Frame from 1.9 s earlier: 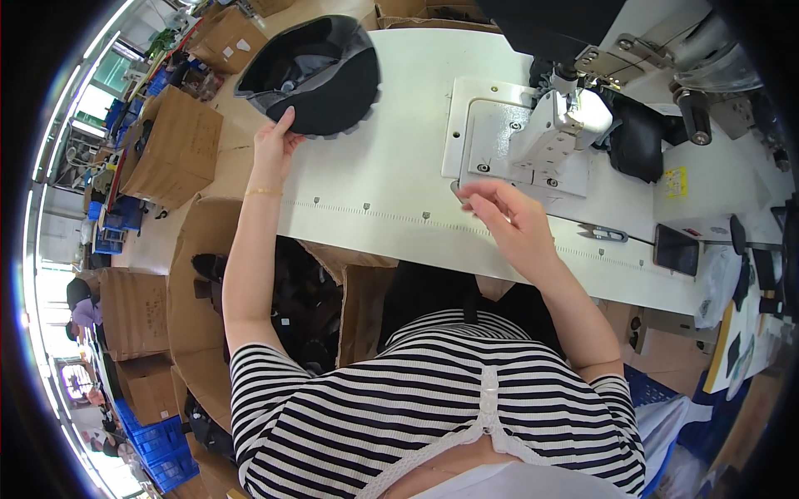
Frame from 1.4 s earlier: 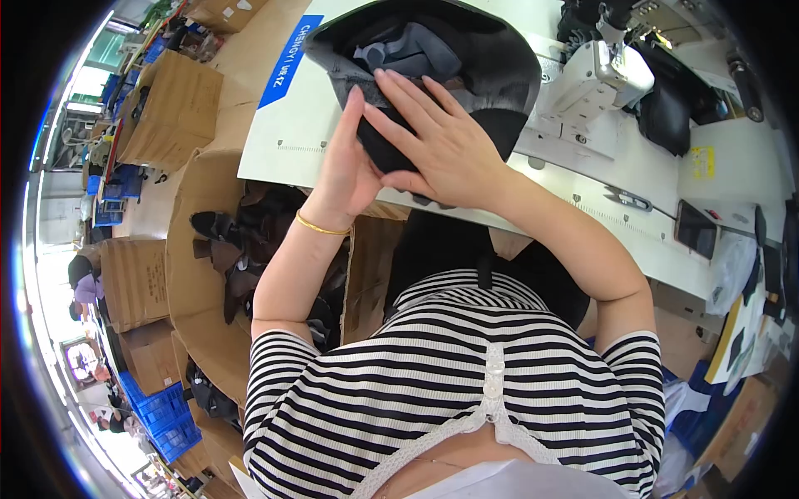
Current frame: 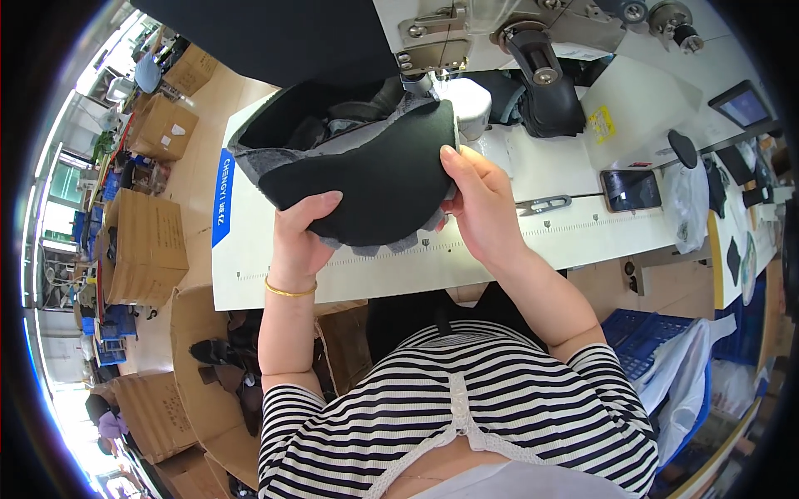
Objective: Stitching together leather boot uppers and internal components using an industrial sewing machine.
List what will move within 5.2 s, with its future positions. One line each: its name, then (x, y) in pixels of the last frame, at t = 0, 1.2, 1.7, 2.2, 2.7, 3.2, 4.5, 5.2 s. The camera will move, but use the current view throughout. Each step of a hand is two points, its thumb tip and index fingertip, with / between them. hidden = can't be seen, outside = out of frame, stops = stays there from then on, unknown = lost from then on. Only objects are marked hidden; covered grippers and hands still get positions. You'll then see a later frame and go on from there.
brown leather boot upper with black and grey lining: (350, 162) (349, 147) (344, 137) (337, 132) (332, 149) (329, 173) (338, 188) (340, 188)
left hand: (328, 202)/(340, 173) (334, 176)/(339, 139) (351, 165)/(349, 131) (369, 149)/(371, 128) (390, 138)/(397, 128) (425, 131)/(443, 135) (247, 132)/(257, 112) (238, 142)/(249, 125)
right hand: (452, 150)/(429, 169) (440, 155)/(416, 170) (448, 134)/(428, 152) (449, 126)/(428, 147) (452, 129)/(436, 152) (457, 124)/(442, 146) (429, 143)/(407, 155) (440, 151)/(424, 163)

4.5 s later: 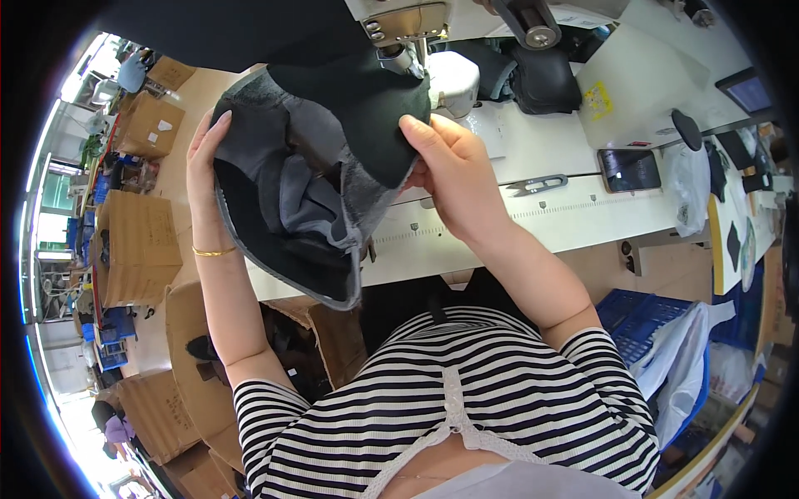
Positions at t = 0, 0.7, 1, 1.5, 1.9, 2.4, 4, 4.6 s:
brown leather boot upper with black and grey lining: (318, 175) (320, 174) (323, 172) (327, 162) (331, 156) (335, 150) hidden hidden
left hand: (222, 123)/(232, 101) (210, 134)/(221, 116) (208, 136)/(218, 117) (207, 141)/(219, 122) (211, 144)/(219, 125) (220, 139)/(227, 123) (200, 325)/(191, 329) (360, 402)/(354, 412)
right hand: (412, 121)/(389, 135) (424, 129)/(408, 144) (426, 125)/(413, 142) (426, 133)/(407, 126) (443, 117)/(419, 115) (444, 128)/(428, 120) (325, 301)/(318, 294) (236, 313)/(225, 314)

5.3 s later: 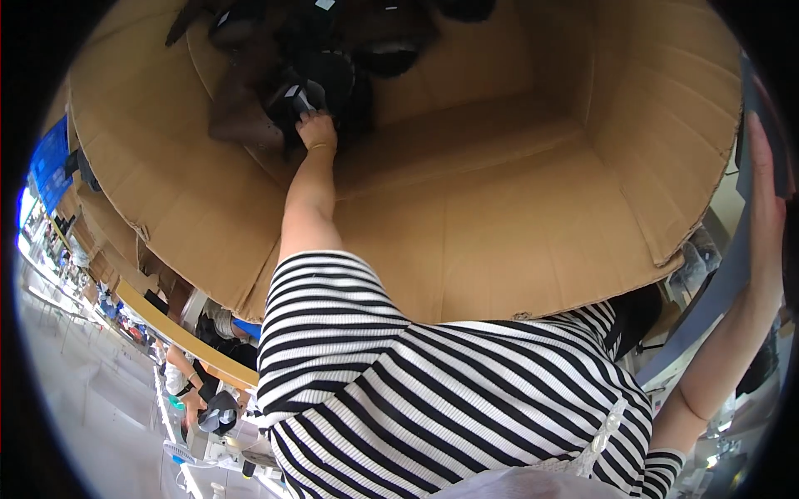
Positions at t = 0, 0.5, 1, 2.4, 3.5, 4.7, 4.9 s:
brown leather boot upper with black and grey lining: (312, 94) (310, 85) (308, 103) (300, 108) (299, 85) (703, 373) (692, 372)
left hand: (328, 129)/(316, 119) (328, 109)/(330, 88) (310, 126)/(303, 121) (339, 110)/(339, 116) (325, 121)/(320, 120) unknown

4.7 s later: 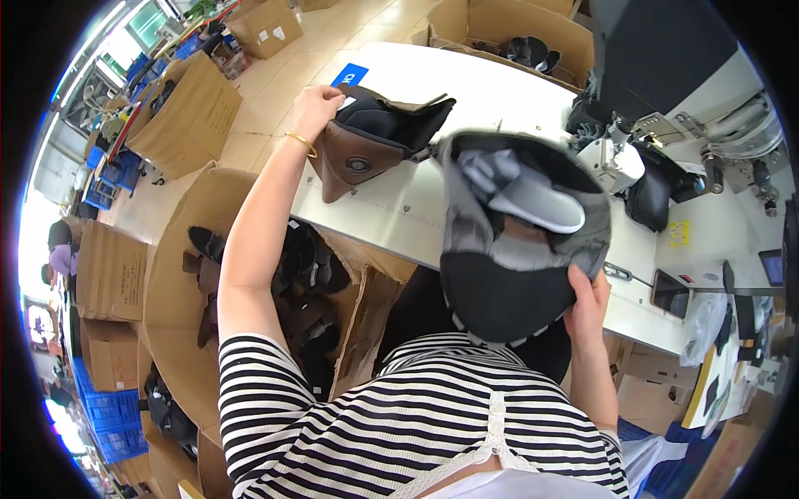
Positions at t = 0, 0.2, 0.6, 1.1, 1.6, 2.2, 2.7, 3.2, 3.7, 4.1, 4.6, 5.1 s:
brown leather boot upper with black and grey lining: (522, 231) (505, 250) (491, 255) (494, 235) (515, 193) (510, 146) (547, 148) (551, 146) (551, 143) (553, 132) (547, 124) (550, 115)
brown leather boot upper with round badge: (372, 140) (371, 115) (377, 101) (387, 79) (485, 59) stops
left hand: (336, 86)/(334, 83) (329, 75)/(325, 75) (341, 100)/(309, 71) (404, 114)/(354, 87) (372, 222)/(428, 215) (512, 219)/(528, 200) (532, 188)/(543, 172) (535, 183)/(548, 166) (531, 184)/(542, 169) (527, 186)/(546, 157) (550, 161)/(556, 154) (569, 152)/(569, 147)
right hand: (575, 267)/(571, 250) (567, 284)/(564, 268) (557, 289)/(552, 279) (564, 265)/(557, 255) (585, 217)/(576, 217) (583, 223)/(572, 218) (603, 210)/(594, 210) (604, 211)/(593, 212) (603, 212)/(586, 208) (608, 195)/(590, 199) (613, 184)/(594, 186) (613, 176)/(596, 177)

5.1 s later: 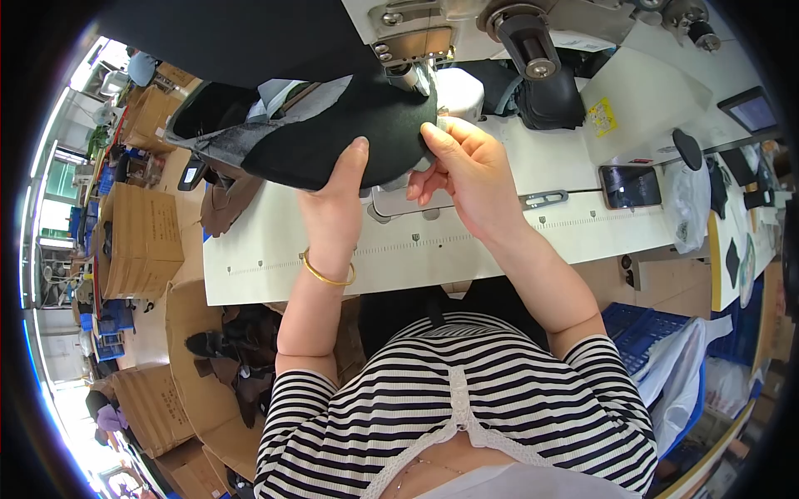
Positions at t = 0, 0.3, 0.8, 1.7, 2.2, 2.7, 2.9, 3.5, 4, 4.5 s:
brown leather boot upper with black and grey lining: (312, 127) (306, 131) (302, 137) (335, 164) (328, 177) (323, 191) (331, 191) (330, 187) (330, 176) (339, 158)
left hand: (361, 143)/(361, 135) (374, 137)/(376, 134) (384, 120)/(391, 117) (309, 298)/(313, 251) (246, 123)/(250, 112) (226, 136)/(228, 133) (240, 140)/(249, 117) (234, 135)/(245, 110) (229, 137)/(236, 111) (235, 135)/(242, 110)
right hand: (431, 127)/(414, 141) (437, 126)/(424, 147) (439, 122)/(420, 143) (435, 139)/(414, 148) (416, 157)/(395, 153) (429, 145)/(409, 132) (420, 170)/(403, 143) (430, 162)/(404, 143) (441, 160)/(405, 152) (454, 127)/(417, 127)

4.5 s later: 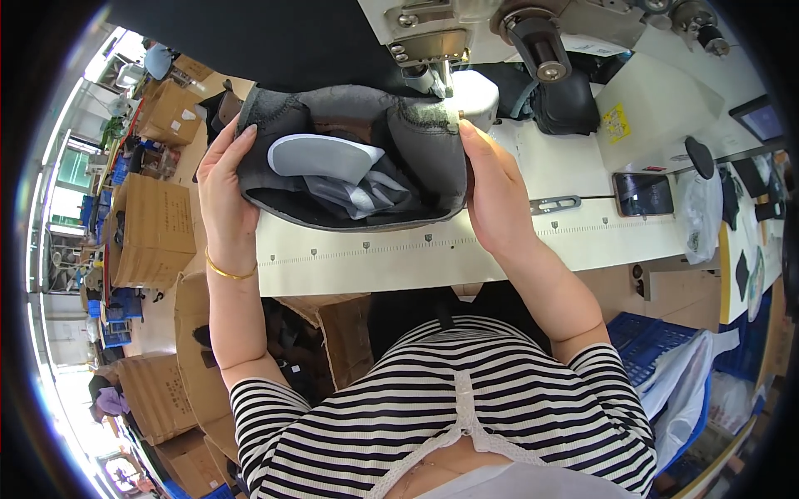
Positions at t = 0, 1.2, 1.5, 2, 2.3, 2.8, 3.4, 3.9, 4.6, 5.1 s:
brown leather boot upper with round badge: (221, 115) (221, 115) (221, 115) (219, 163) (189, 231) (321, 228) (326, 187) (338, 161) (348, 155) (348, 155)
left hand: (250, 130)/(257, 106) (216, 57)/(212, 53) (212, 108)/(185, 119) (222, 113)/(226, 114) (215, 164)/(233, 145) (262, 264)/(305, 256) (351, 254)/(350, 219) (348, 201)/(348, 159) (352, 200)/(350, 161) (351, 193)/(349, 152)
right hand: (466, 128)/(430, 128) (462, 191)/(433, 197) (454, 228)/(437, 233) (395, 243)/(386, 238) (384, 185)/(406, 135) (392, 160)/(409, 129) (431, 203)/(420, 206) (447, 155)/(433, 164) (447, 158)/(429, 163) (444, 177)/(428, 182)

